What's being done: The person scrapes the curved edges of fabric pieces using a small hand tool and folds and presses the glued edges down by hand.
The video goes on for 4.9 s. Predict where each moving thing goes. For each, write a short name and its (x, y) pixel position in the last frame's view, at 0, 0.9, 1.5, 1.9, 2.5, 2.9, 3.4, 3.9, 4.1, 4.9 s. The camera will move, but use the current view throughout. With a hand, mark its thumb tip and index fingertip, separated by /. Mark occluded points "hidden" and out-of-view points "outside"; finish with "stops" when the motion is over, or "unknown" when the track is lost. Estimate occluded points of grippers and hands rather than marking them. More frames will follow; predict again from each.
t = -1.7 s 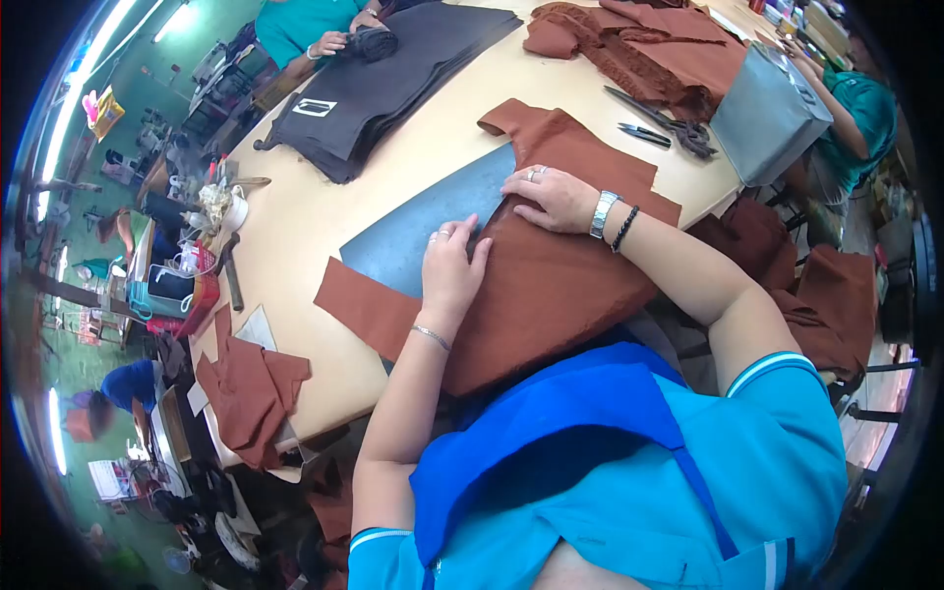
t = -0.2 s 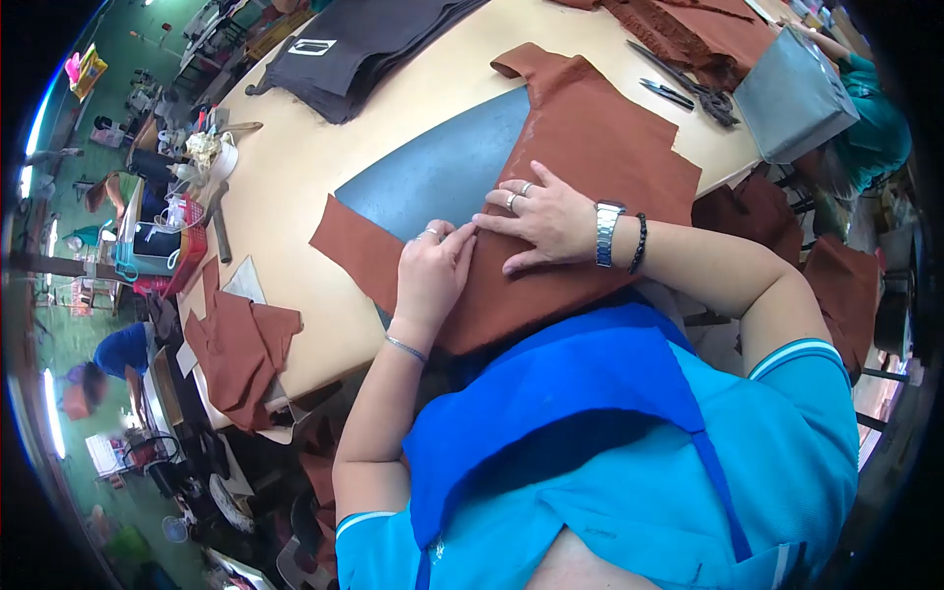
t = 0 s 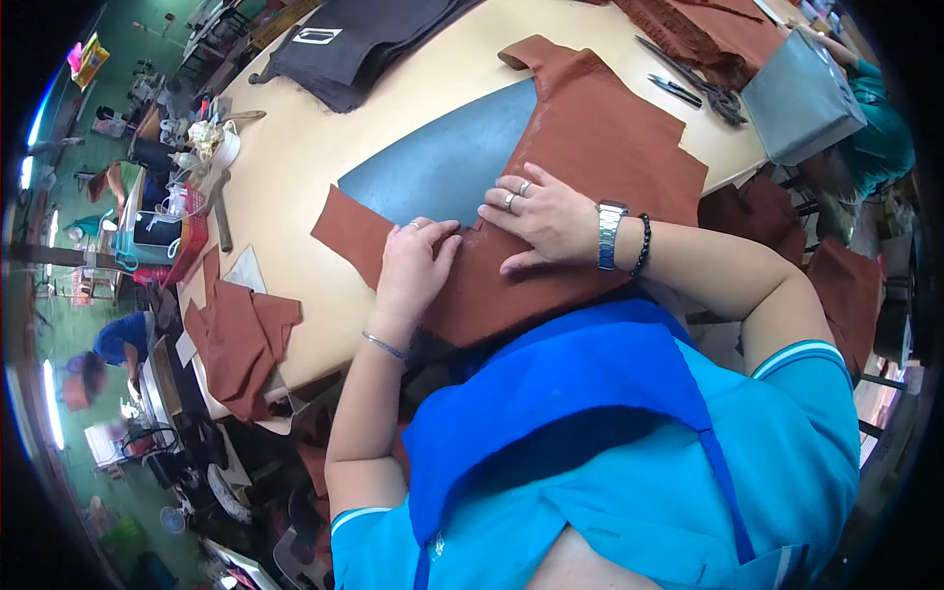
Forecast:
rust-brown fabric piece: (568, 192) (567, 192) (527, 237) (435, 287) (288, 589) (353, 532) (298, 528) stops
left hand: (455, 238)/(454, 229) (416, 258)/(427, 250) (411, 314)/(373, 303) (303, 342)/(300, 324) outside (332, 504)/(325, 518) (125, 548)/(103, 531) outside outside outside
right hand: (506, 268)/(482, 212) (494, 296)/(457, 237) (542, 270)/(507, 205) (451, 238)/(424, 200) (492, 193)/(473, 170) (494, 183)/(477, 158) unknown

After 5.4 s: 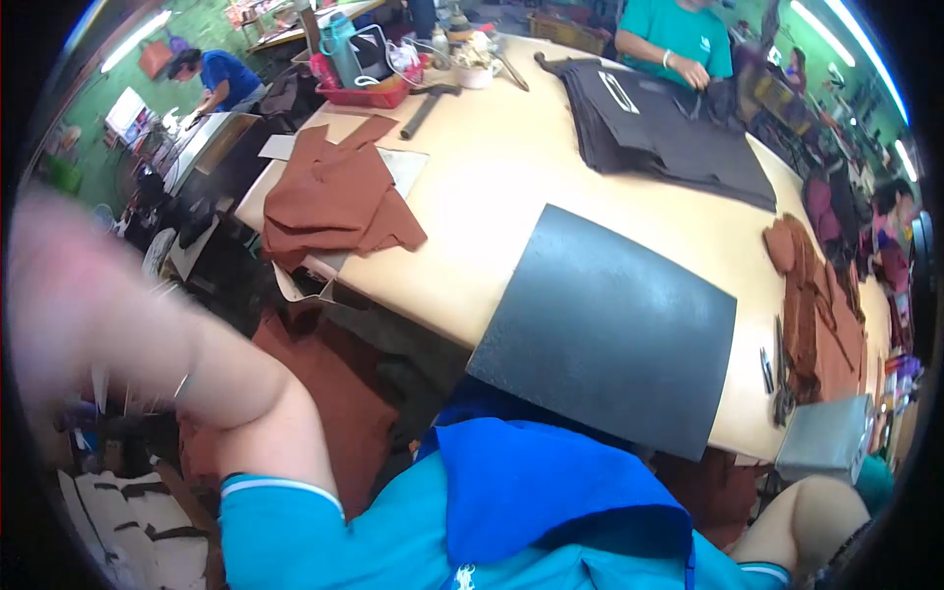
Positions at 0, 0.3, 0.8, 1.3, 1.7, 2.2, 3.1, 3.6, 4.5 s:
rust-brown fabric piece: (336, 199) (329, 192) (590, 244) (635, 287) (647, 336) (639, 314) (722, 213) (698, 265) (668, 269)
small black thread snips: (765, 370) (765, 370) (765, 370) (765, 370) (765, 370) (765, 370) (765, 370) (774, 362) (632, 391)
left hand: (139, 139)/(178, 33) (377, 213)/(360, 207) (619, 329)/(616, 325) (605, 344)/(608, 310) (603, 391)/(623, 357) (592, 327)/(569, 250) (580, 238)/(576, 238) (620, 297)/(617, 286) (603, 248)/(610, 245)
right hand: (872, 456)/(898, 389) (763, 371)/(760, 346) (677, 342)/(684, 318) (711, 337)/(723, 335) (673, 293)/(675, 263) (677, 282)/(686, 274) (796, 276)/(792, 276) (770, 363)/(773, 355) (616, 392)/(620, 395)

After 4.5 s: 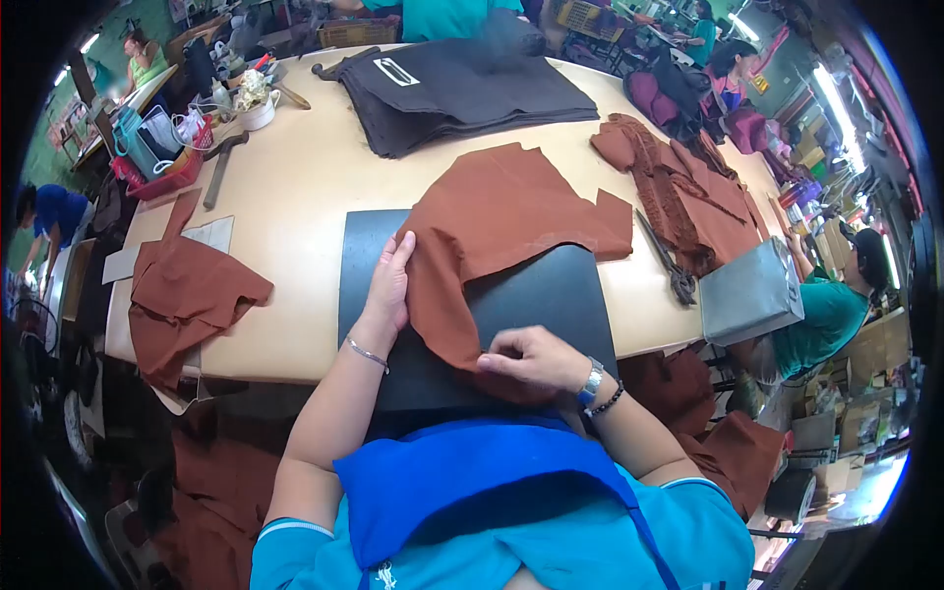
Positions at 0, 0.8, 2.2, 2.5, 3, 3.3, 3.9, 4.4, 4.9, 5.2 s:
rust-brown fabric piece: (487, 221) (480, 224) (488, 220) (489, 221) (490, 215) (454, 237) (425, 246) (416, 251) stops
small black thread snips: (501, 354) (521, 239) (487, 285) (489, 286) (486, 289) (499, 248) (550, 297) (495, 314) (502, 312) (507, 310)
left hand: (410, 233)/(418, 226) (437, 260)/(442, 249) (444, 269)/(435, 244) (443, 268)/(437, 245) (446, 271)/(430, 241) (376, 327)/(334, 280) (466, 289)/(463, 277) (457, 286)/(452, 287) stops
right hand: (484, 364)/(494, 363) (494, 233)/(492, 239) (488, 267)/(472, 288) (486, 269)/(471, 290) (482, 273)/(471, 296) (482, 268)/(499, 246) (554, 267)/(529, 276) (498, 291)/(471, 303) (581, 258)/(575, 275) (541, 284)/(555, 259)

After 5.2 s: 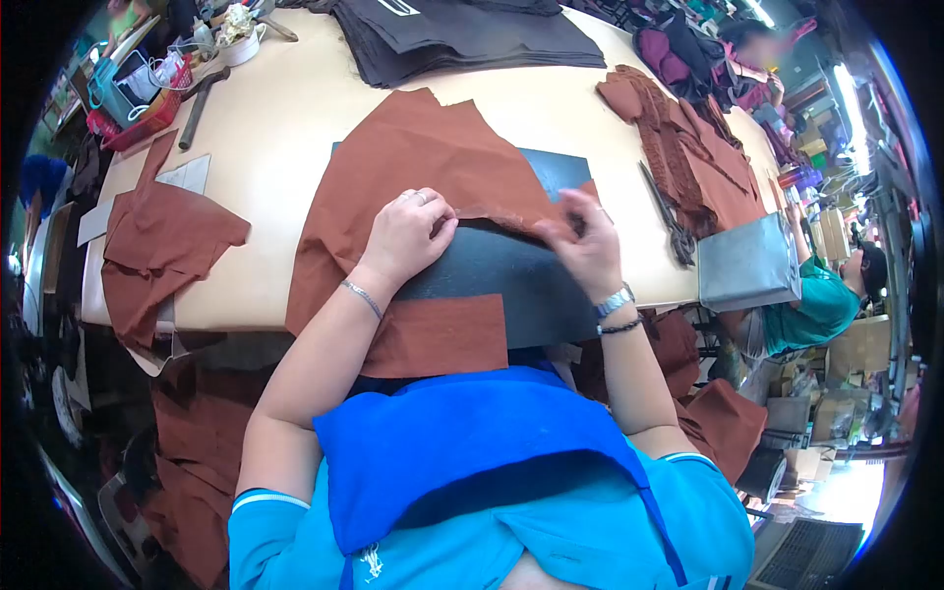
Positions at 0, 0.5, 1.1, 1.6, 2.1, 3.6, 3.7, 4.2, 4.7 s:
rust-brown fabric piece: (401, 180) (406, 178) (402, 176) (400, 176) hidden (408, 191) (412, 192) (368, 128) (384, 187)
small black thread snips: (508, 251) (517, 248) (482, 246) (492, 242) (488, 241) (611, 195) (630, 204) (639, 209) (639, 209)
right hand: (544, 225)/(561, 200) (523, 216)/(497, 238) (486, 226)/(462, 240) (499, 223)/(477, 233) (494, 221)/(472, 232) (613, 186)/(595, 193) (624, 201)/(623, 209) (441, 296)/(449, 270) (579, 279)/(571, 259)

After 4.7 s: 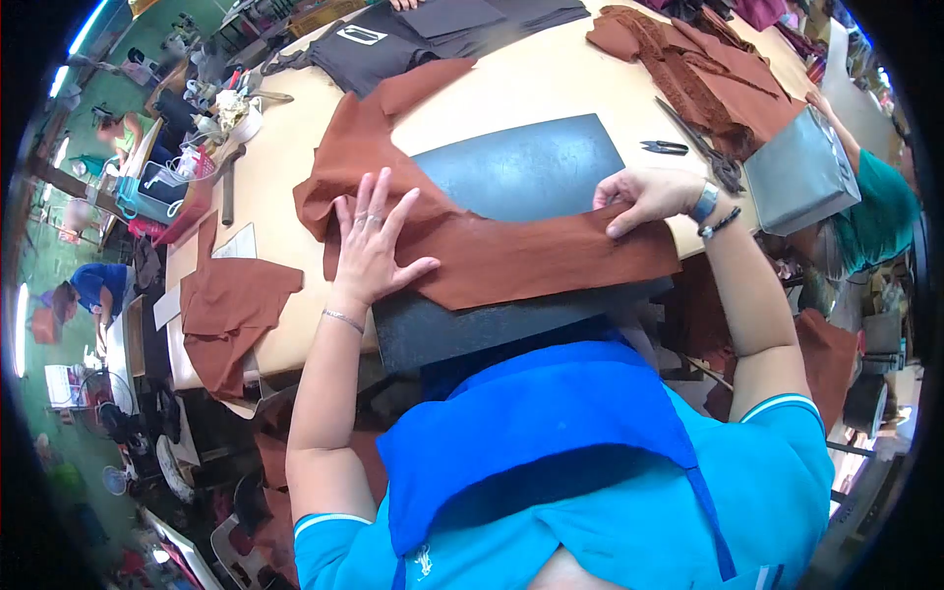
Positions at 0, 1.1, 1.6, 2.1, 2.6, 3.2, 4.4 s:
rust-brown fabric piece: (398, 206) (453, 263) (455, 270) (454, 265) (451, 270) (445, 261) (536, 275)
left hand: (437, 261)/(410, 191) (542, 233)/(529, 215) (502, 216)/(513, 214) (490, 215)/(510, 214) (471, 198)/(485, 197) (443, 187)/(440, 175) (506, 212)/(508, 191)
right hand: (609, 239)/(599, 220) (551, 217)/(539, 204) (564, 213)/(556, 211) (556, 232)/(540, 213) (544, 233)/(519, 210) (551, 255)/(560, 229) (551, 200)/(543, 176)

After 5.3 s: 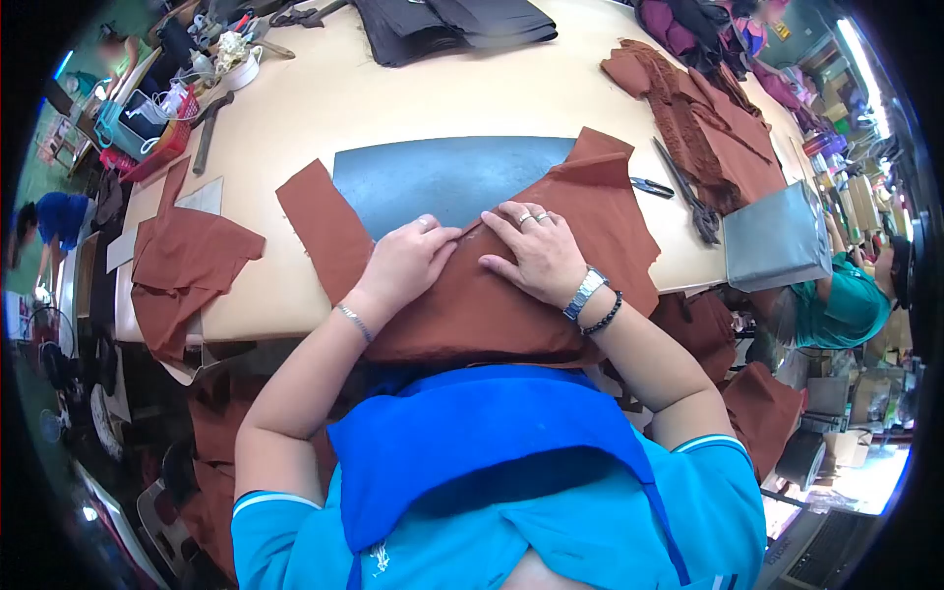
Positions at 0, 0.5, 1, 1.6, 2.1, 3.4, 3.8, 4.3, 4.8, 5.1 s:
rust-brown fabric piece: (494, 295) (500, 284) (505, 284) (503, 278) (501, 262) (158, 519) (202, 529) stops
rust-brown fabric piece: (187, 265) (187, 265) (187, 265) (187, 265) (187, 265) (187, 265) (187, 265) (185, 263) (207, 224) (343, 226)
left hand: (452, 243)/(455, 236) (426, 261)/(432, 252) (394, 261)/(400, 256) (373, 265)/(388, 264) (356, 258)/(367, 259) unknown
right hand: (484, 263)/(491, 214) (460, 286)/(464, 230) (437, 301)/(434, 249) (424, 306)/(416, 255) (400, 312)/(388, 253) (455, 241)/(446, 209) (454, 242)/(447, 214) (452, 243)/(448, 215) (450, 243)/(443, 187) (491, 241)/(487, 231)

